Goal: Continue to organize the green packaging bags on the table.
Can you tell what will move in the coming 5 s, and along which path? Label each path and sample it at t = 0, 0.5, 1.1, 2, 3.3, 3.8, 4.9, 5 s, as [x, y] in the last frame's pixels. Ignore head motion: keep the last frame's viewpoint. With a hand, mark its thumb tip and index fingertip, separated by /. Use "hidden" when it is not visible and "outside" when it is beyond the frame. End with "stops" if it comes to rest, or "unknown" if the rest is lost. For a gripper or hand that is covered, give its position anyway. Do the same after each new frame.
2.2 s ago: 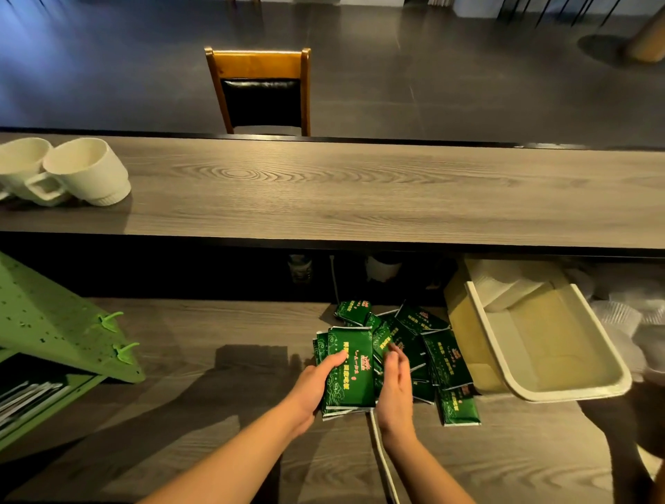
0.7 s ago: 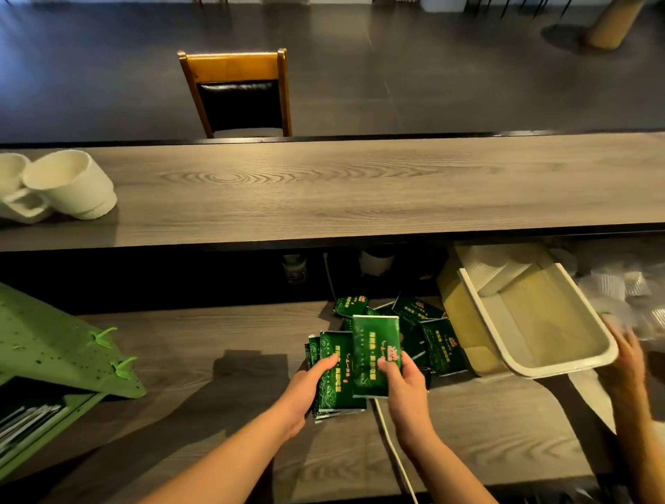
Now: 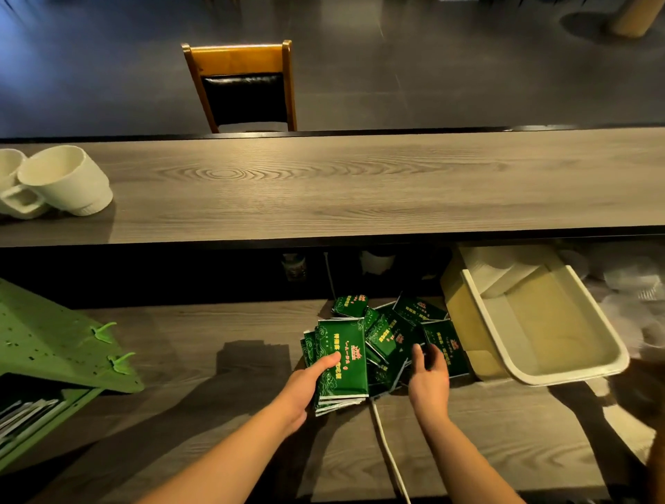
thick stack of green packets: [339, 364] [346, 361] [338, 364] [296, 366] [234, 354] [245, 379] [253, 381] [254, 380]
green packet: [447, 346] [442, 341] [445, 362] [352, 356] hidden hidden hidden hidden
left hand: [339, 356]/[338, 360] [349, 351]/[345, 354] [340, 353]/[336, 352] [291, 368]/[291, 356] [216, 380]/[224, 338] [224, 418]/[230, 359] [233, 409]/[240, 357] [232, 408]/[239, 359]
right hand: [417, 346]/[426, 345] [431, 351]/[454, 359] [439, 365]/[451, 356] [352, 357]/[344, 349] [227, 386]/[266, 342] [245, 413]/[264, 348] [257, 415]/[277, 359] [255, 413]/[274, 360]

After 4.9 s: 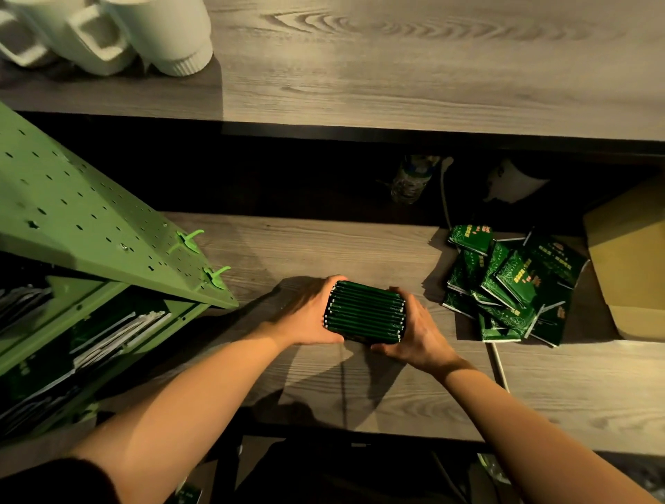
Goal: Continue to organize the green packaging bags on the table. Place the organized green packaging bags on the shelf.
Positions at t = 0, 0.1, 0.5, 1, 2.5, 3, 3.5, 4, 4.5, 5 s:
thick stack of green packets: [365, 313] [367, 312] [363, 296] [319, 281] hidden hidden outside outside stops
left hand: [344, 340]/[348, 285] [343, 338]/[348, 287] [336, 323]/[327, 257] [314, 303]/[313, 255] unknown
right hand: [373, 349]/[390, 291] [374, 347]/[389, 293] [365, 351]/[393, 285] [327, 397]/[350, 282] unknown

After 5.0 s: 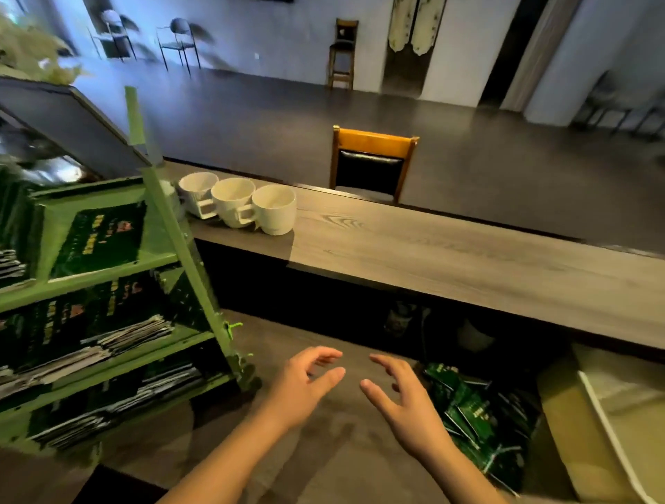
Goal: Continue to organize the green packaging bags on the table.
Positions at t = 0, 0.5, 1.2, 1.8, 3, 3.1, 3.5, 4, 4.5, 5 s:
stack of green packets: hidden hidden [474, 405] [457, 416] [379, 392] [380, 386] [388, 384] [378, 393] [369, 400] [361, 399]
small bunch of green packets: hidden hidden hidden hidden [431, 407] [430, 406] [423, 403] [434, 416] [408, 412] [386, 410]
left hand: [344, 372]/[345, 356] [407, 390]/[407, 378] [466, 405]/[454, 397] [464, 426]/[431, 409] [389, 391]/[367, 381] [388, 387]/[373, 380] [391, 384]/[374, 376] [380, 394]/[373, 385] [385, 392]/[358, 379] [372, 393]/[363, 385]
right hand: [365, 381]/[369, 355] [438, 410]/[449, 394] [487, 428]/[497, 418] [462, 432]/[474, 427] [428, 408]/[436, 431] [425, 403]/[437, 427] [431, 397]/[436, 412] [442, 417]/[446, 421] [416, 413]/[421, 407] [393, 402]/[400, 402]

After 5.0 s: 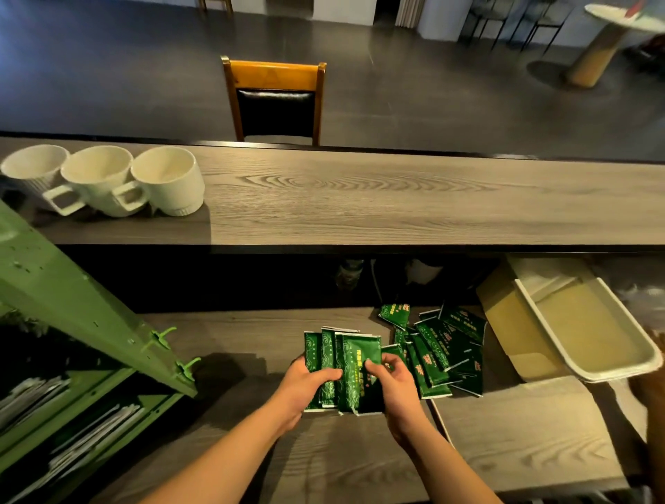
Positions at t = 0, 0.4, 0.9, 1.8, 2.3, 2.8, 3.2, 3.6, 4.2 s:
stack of green packets: [335, 370] [337, 363] [338, 366] [328, 382] [320, 381] [327, 374] [354, 370] [367, 367] [384, 361]
green packet: [395, 358] [395, 358] [395, 358] [395, 358] [390, 363] [393, 361] [370, 357] hidden hidden
left hand: [345, 363]/[331, 352] [346, 353]/[340, 354] [320, 374]/[313, 348] [329, 383]/[331, 379] [327, 368]/[323, 377] [329, 348]/[325, 364] [357, 347]/[355, 354] [375, 346]/[353, 354] [397, 338]/[361, 350]
right hand: [366, 362]/[373, 358] [348, 360]/[356, 348] [345, 387]/[350, 364] [338, 393]/[343, 391] [398, 384]/[417, 374] [389, 368]/[392, 368] [359, 373]/[369, 354] [406, 355]/[415, 347] [434, 352]/[454, 340]

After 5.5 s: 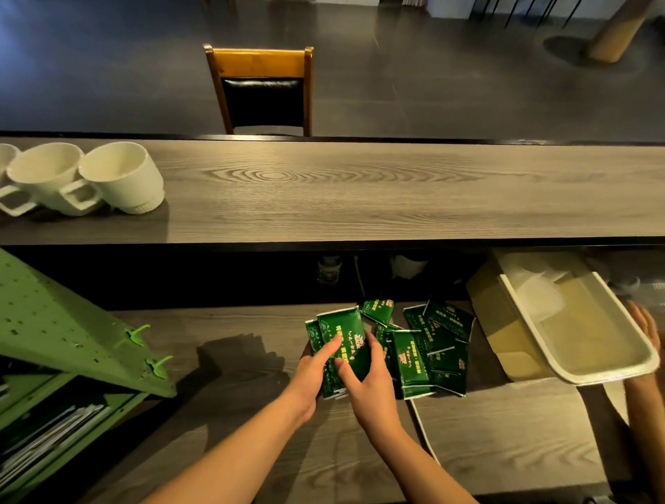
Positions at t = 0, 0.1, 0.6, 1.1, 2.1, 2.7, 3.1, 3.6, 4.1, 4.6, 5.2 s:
stack of green packets: [339, 351] [337, 351] [348, 358] [343, 358] [354, 354] [341, 362] [344, 362] [354, 359] [354, 356] [347, 361] [327, 364]
green packet: [409, 358] [409, 358] [410, 347] [406, 362] [412, 354] [407, 352] [412, 363] [360, 353] hidden hidden hidden
left hand: [343, 333]/[344, 340] [344, 338]/[348, 342] [357, 337]/[349, 351] [349, 337]/[335, 355] [358, 331]/[351, 340] [348, 339]/[334, 352] [350, 335]/[338, 345] [360, 344]/[362, 352] [365, 334]/[358, 348] [360, 335]/[342, 350] [332, 342]/[318, 351]
right hand: [338, 364]/[361, 333] [336, 362]/[356, 334] [395, 365]/[420, 361] [424, 363]/[428, 357] [393, 354]/[394, 350] [410, 375]/[420, 368] [424, 371]/[420, 359] [365, 359]/[375, 336] [391, 349]/[398, 343] [399, 366]/[421, 355] [410, 367]/[416, 364]

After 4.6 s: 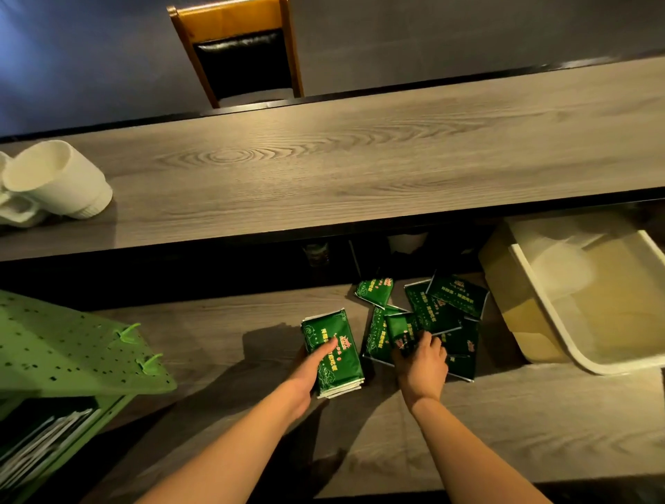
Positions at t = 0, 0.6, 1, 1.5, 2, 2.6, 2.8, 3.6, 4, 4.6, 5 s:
stack of green packets: [332, 353] [313, 357] [309, 362] [305, 361] [305, 358] [304, 354] [305, 352] [326, 343] [351, 343] [355, 352] [339, 356]
green packet: [403, 333] [407, 333] [378, 343] [308, 355] hidden hidden hidden hidden hidden hidden hidden
green packet: [380, 335] [380, 335] [380, 335] [380, 335] [385, 332] [391, 326] [373, 331] [329, 339] hidden hidden hidden
green packet: [431, 308] [431, 308] [431, 308] [431, 308] [431, 308] [431, 308] [431, 308] [431, 308] [429, 307] [425, 332] [397, 338]
left hand: [340, 328]/[333, 339] [312, 336]/[307, 341] [314, 344]/[315, 345] [302, 354]/[322, 347] [307, 342]/[314, 344] [303, 335]/[308, 338] [306, 331]/[311, 336] [325, 333]/[329, 334] [356, 330]/[354, 335] [360, 340]/[354, 342] [344, 348]/[345, 348]
right hand: [398, 352]/[423, 338] [409, 353]/[416, 350] [383, 355]/[390, 341] [310, 366]/[329, 338] [379, 338]/[405, 347] [393, 340]/[399, 341] [383, 336]/[384, 327] [361, 337]/[375, 323] [439, 322]/[457, 327] [426, 350]/[436, 343] [410, 356]/[405, 348]

